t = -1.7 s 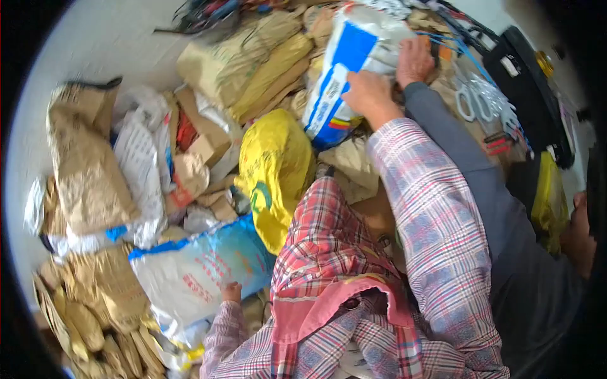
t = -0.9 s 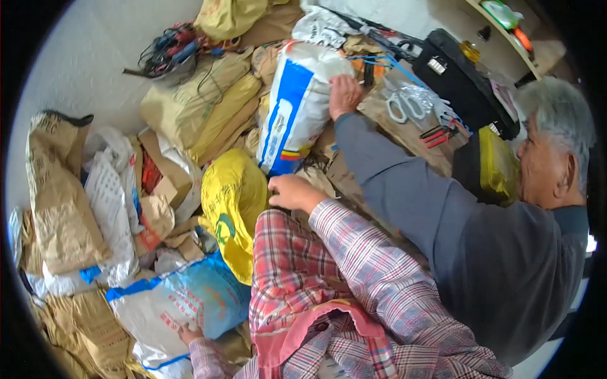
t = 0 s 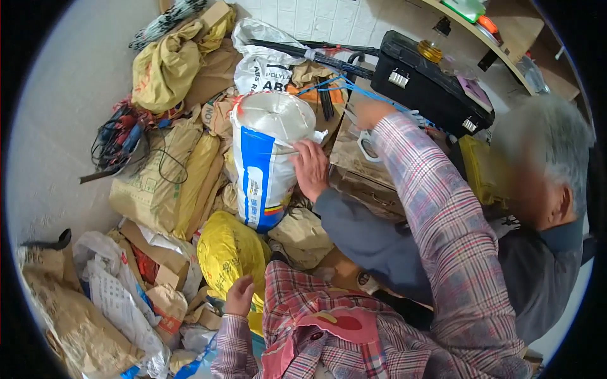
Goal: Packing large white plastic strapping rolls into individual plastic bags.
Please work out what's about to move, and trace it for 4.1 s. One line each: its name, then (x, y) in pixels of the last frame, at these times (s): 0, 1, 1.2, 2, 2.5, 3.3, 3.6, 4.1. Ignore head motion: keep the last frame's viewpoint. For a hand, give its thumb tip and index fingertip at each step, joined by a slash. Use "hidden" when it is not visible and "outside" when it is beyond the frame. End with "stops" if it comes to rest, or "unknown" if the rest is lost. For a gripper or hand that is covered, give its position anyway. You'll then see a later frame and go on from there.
white and blue woven sack: (265, 178) (258, 158) (255, 157) (251, 174) (253, 175) (242, 147) (240, 151) (245, 152)
large white plastic strapping roll: (275, 117) (288, 116) (288, 114) (273, 126) (217, 129) (258, 101) (255, 105) (262, 103)
large scissors with grey-white handles: (367, 140) (368, 124) (362, 121) (318, 122) (253, 117) (288, 103) (308, 90) (316, 93)
left hand: (253, 286)/(250, 278) (299, 159)/(303, 150) (296, 160)/(302, 151) (287, 175)/(289, 165) (247, 174)/(242, 169) (292, 133)/(293, 126) (284, 131)/(283, 130) (293, 138)/(292, 138)
right hand: (354, 127)/(361, 120) (382, 136)/(374, 112) (374, 132)/(367, 111) (302, 121)/(315, 117) (254, 127)/(260, 112) (284, 111)/(293, 101) (311, 96)/(307, 82) (318, 93)/(317, 93)

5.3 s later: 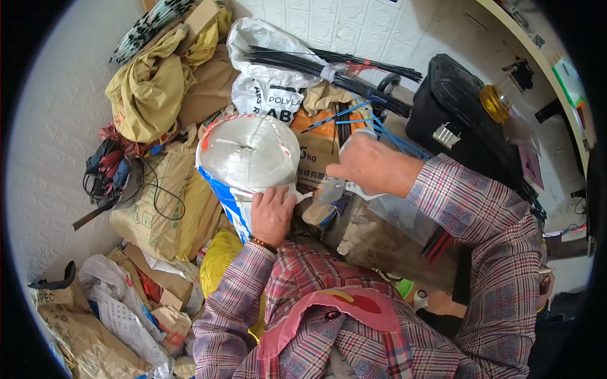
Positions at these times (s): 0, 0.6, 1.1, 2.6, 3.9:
white and blue woven sack: (235, 203) (237, 210) (241, 208) (260, 226) (246, 221)
large scissors with grey-white handles: (341, 180) (299, 167) (316, 177) (414, 191) (414, 191)
left hand: (289, 205)/(291, 201) (291, 211)/(289, 209) (280, 225)/(280, 222) (255, 226)/(253, 222) (225, 179)/(209, 167)
right hand: (354, 176)/(348, 174) (312, 167)/(314, 168) (321, 178)/(328, 178) (275, 198)/(263, 168) (244, 179)/(251, 149)

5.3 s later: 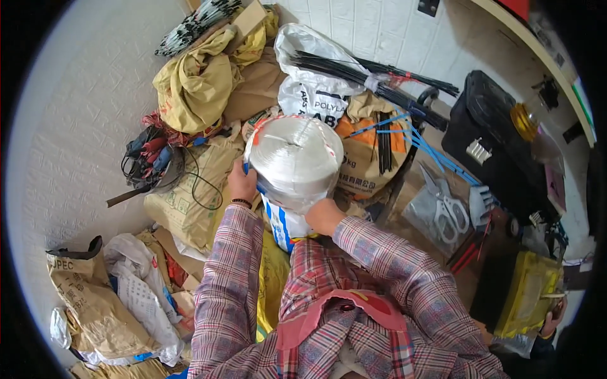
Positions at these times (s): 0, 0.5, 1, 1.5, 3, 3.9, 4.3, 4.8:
white and blue woven sack: (285, 223) (276, 212) (274, 210) (275, 209) (282, 210) (315, 270) (312, 257) (309, 240)
large white plastic strapping roll: (296, 153) (291, 149) (284, 148) (291, 151) (292, 153) (295, 214) (283, 222) (266, 203)
left hand: (249, 169)/(244, 161) (244, 157)/(244, 148) (242, 166)/(246, 157) (244, 161)/(248, 155) (240, 136)/(247, 139) (245, 192)/(248, 184) (226, 206)/(231, 202) (213, 193)/(220, 191)
right hand: (315, 221)/(318, 220) (306, 218)/(311, 217) (314, 156)/(324, 145) (329, 132)/(337, 132) (315, 121)/(315, 124) (303, 161)/(302, 164) (282, 174)/(280, 172) (266, 168)/(270, 169)

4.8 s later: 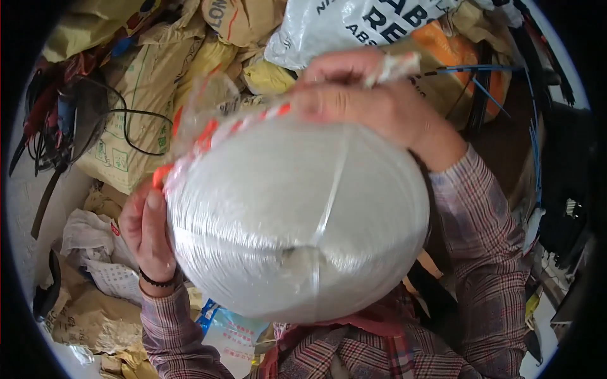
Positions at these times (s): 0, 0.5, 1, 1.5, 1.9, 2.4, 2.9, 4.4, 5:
white and blue woven sack: (374, 279) (382, 268) (368, 259) (359, 253) (342, 243) (411, 210) (404, 188) (316, 220) (334, 241)
large white plastic strapping roll: (297, 223) (349, 145) (383, 144) (351, 156) (353, 157) (463, 207) (455, 181) (429, 199) (434, 229)
large scissors with grey-white handles: (516, 229) (516, 229) (516, 229) (516, 229) (516, 229) (516, 229) (516, 229) (486, 248) (533, 220)
left hand: (155, 195)/(170, 173) (227, 59)/(239, 60) (217, 80)/(229, 86) (219, 60)/(229, 65) (230, 52)/(226, 61) (366, 244)/(412, 188) (354, 228)/(389, 162) (344, 114)/(336, 95) (351, 165)/(338, 156)
right hand: (297, 127)/(294, 115) (324, 32)/(323, 43) (326, 37)/(332, 43) (384, 9)/(391, 20) (409, 185)/(435, 155) (387, 214)/(409, 171) (361, 203)/(380, 170) (498, 273)/(514, 251) (538, 244)/(551, 242)

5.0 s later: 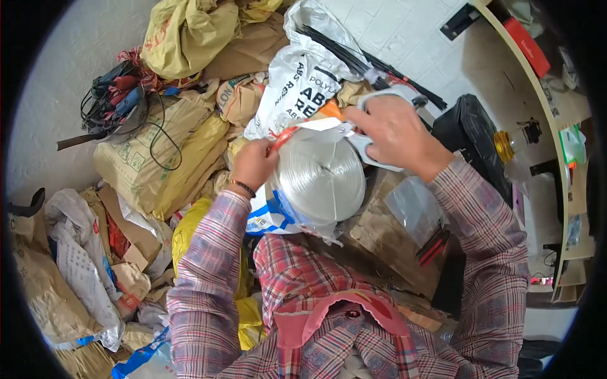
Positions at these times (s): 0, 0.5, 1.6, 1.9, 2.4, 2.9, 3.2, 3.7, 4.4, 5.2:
white and blue woven sack: (270, 208) (265, 209) (264, 202) (248, 195) (245, 190) (256, 196) (261, 200) (254, 208) (256, 207) (253, 190)
large scissors with grey-white handles: (357, 131) (305, 122) (289, 131) (285, 129) (289, 136) (281, 119) (331, 133) (328, 136) (427, 197) (419, 210)
left hand: (276, 152)/(272, 151) (279, 154)/(272, 156) (269, 157)/(265, 160) (264, 162)/(263, 168) (278, 164)/(281, 164) (251, 187)/(258, 188) (253, 191)/(260, 187) (267, 207)/(264, 200) (265, 193)/(257, 188) (296, 196)/(280, 192)
right hand: (372, 140)/(357, 121) (326, 114)/(316, 112) (308, 123)/(310, 121) (302, 112)/(298, 110) (303, 133)/(303, 125) (302, 119)/(293, 112) (340, 135)/(336, 119) (342, 145)/(335, 127) (423, 208)/(432, 188) (338, 227)/(345, 194)

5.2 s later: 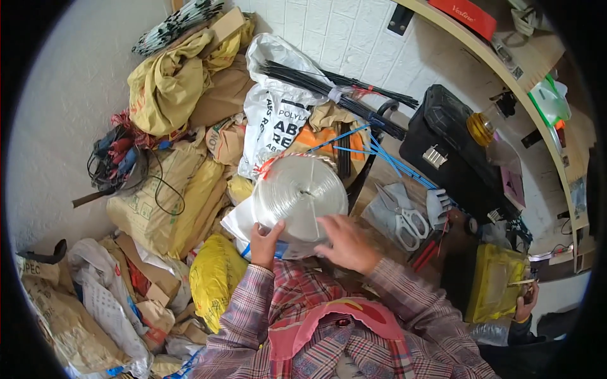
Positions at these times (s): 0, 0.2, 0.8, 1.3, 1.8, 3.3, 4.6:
white and blue woven sack: (245, 226) (245, 226) (260, 234) (279, 242) stops
large white plastic strapping roll: (301, 196) (304, 192) (307, 185) (296, 194) (271, 193) (250, 194) (236, 187)
left hand: (283, 224)/(271, 222) (283, 213)/(265, 211) (266, 205)/(268, 200) (272, 207)/(269, 204) (229, 205)/(236, 201) (199, 201)/(207, 199) (175, 159)/(197, 156)
right hand: (322, 248)/(321, 216) (300, 239)/(294, 197) (262, 214)/(253, 179) (313, 174)/(329, 176) (286, 197)/(311, 179) (284, 177)/(287, 181) (278, 183)/(262, 188)

